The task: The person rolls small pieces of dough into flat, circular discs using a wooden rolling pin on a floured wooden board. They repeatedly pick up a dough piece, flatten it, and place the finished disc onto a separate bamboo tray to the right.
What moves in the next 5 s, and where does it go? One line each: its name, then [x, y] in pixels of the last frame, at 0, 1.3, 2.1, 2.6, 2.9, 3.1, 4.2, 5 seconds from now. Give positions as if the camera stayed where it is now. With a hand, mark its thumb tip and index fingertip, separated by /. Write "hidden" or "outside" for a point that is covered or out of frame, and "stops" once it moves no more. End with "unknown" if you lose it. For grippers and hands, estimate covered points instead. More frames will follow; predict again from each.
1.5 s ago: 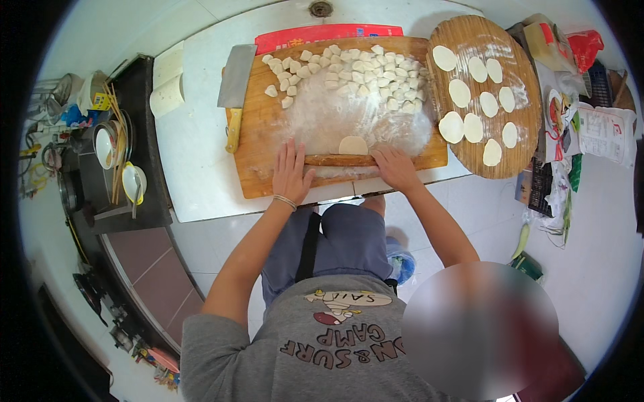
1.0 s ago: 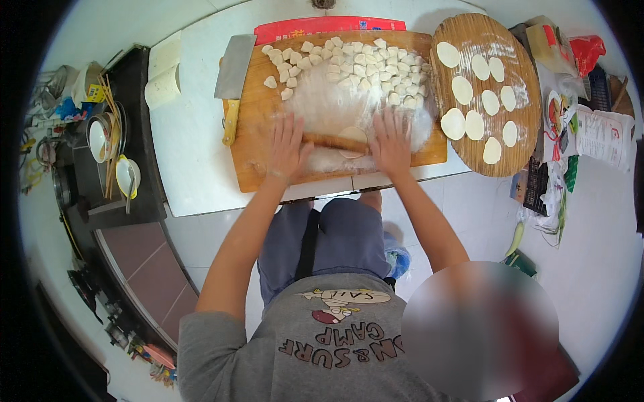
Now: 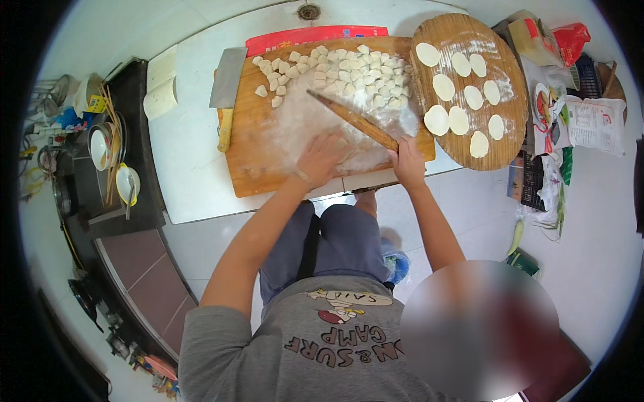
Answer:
wooden rolling pin: [356, 121] [370, 111] [462, 129] [506, 171] [456, 122] [391, 107] [362, 114] [373, 124]
flat dough disc: hidden [333, 146] [429, 149] [495, 155] stops
left hand: [334, 164]/[342, 140] [327, 141]/[319, 123] [423, 140]/[425, 136] [486, 139]/[484, 131] [397, 122]/[394, 113] [303, 119]/[298, 107] [331, 143]/[325, 130] [350, 126]/[331, 101]
right hand: [386, 152]/[395, 139] [386, 161]/[398, 156] [452, 183]/[456, 182] [484, 207]/[486, 208] [451, 177]/[454, 176] [403, 161]/[411, 158] [380, 160]/[391, 159] [391, 168]/[402, 164]

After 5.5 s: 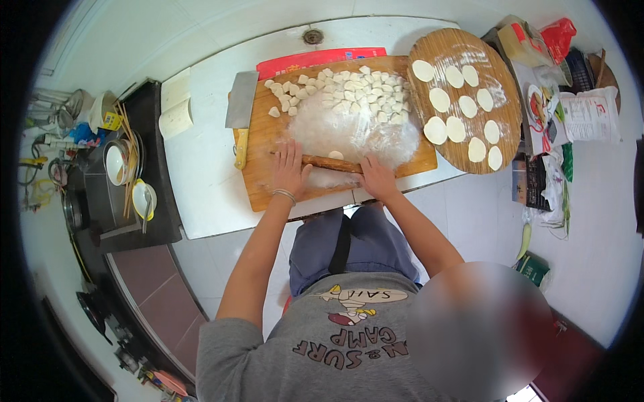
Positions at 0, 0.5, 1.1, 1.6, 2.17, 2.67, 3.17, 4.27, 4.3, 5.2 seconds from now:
wooden rolling pin: [332, 164] [335, 151] [339, 144] [365, 134] [342, 165] [341, 170] [347, 133] [359, 139] [359, 140] [338, 164]
piece of dough: [336, 156] [335, 159] [342, 160] [348, 160] [348, 158] [347, 160] [350, 162] [340, 162] stops
left hand: [309, 160]/[297, 138] [311, 152]/[298, 130] [330, 159]/[319, 146] [341, 160]/[339, 155] [319, 175]/[305, 154] [319, 184]/[307, 161] [345, 161]/[341, 150] [334, 146]/[339, 139] [328, 146]/[332, 136] [311, 155]/[298, 134]
right hand: [357, 173]/[366, 160] [356, 142]/[366, 117] [369, 169]/[373, 159] [390, 169]/[396, 160] [370, 158]/[370, 133] [368, 178]/[364, 153] [383, 163]/[386, 149] [390, 173]/[395, 161] [390, 173]/[394, 161] [364, 159]/[367, 136]

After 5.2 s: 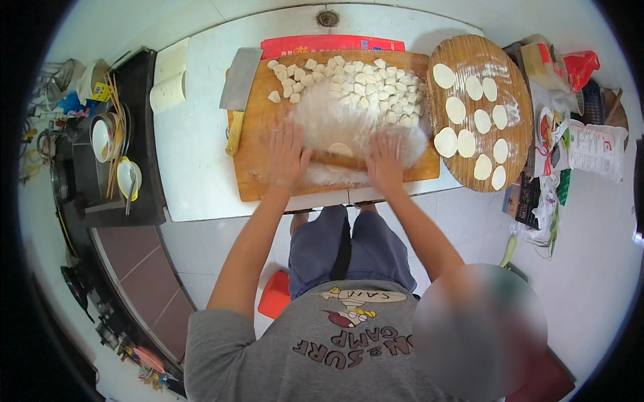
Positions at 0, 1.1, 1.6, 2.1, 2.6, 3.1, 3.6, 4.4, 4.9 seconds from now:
wooden rolling pin: [337, 160] [362, 131] [333, 138] [333, 132] [366, 129] [364, 132] [369, 136] [345, 161] [348, 153]
piece of dough: [340, 156] [329, 154] [324, 150] [324, 148] [322, 150] [266, 137] stops
piece of dough: [295, 98] [295, 98] [295, 98] [295, 98] [295, 98] [321, 130] [346, 160] hidden hidden
left hand: [308, 147]/[298, 123] [320, 160]/[316, 156] [305, 136]/[294, 111] [303, 135]/[290, 115] [313, 147]/[306, 144] [300, 101]/[291, 92] [347, 164]/[344, 154] [323, 157]/[316, 132] [328, 150]/[317, 124]
right hand: [365, 157]/[371, 133] [385, 168]/[393, 162] [356, 140]/[364, 117] [362, 157]/[370, 145] [384, 170]/[392, 163] [383, 175]/[392, 165] [386, 179]/[395, 170] [364, 170]/[372, 154] [371, 149]/[379, 125]

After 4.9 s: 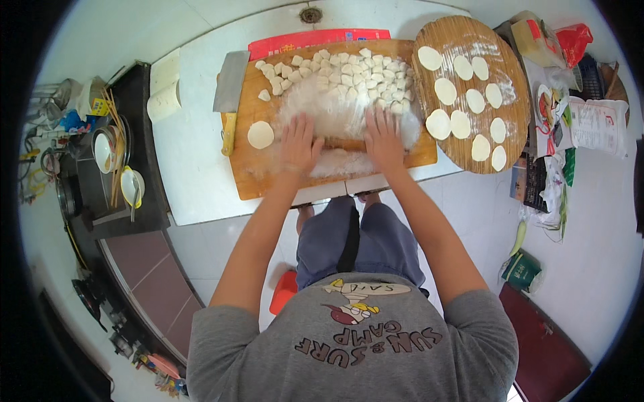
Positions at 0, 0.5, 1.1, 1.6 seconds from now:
left hand: [322, 143]/[309, 118] [338, 155]/[345, 141] [321, 150]/[311, 129] [320, 148]/[307, 121]
right hand: [365, 138]/[370, 114] [369, 158]/[374, 152] [380, 159]/[386, 146] [369, 141]/[369, 116]

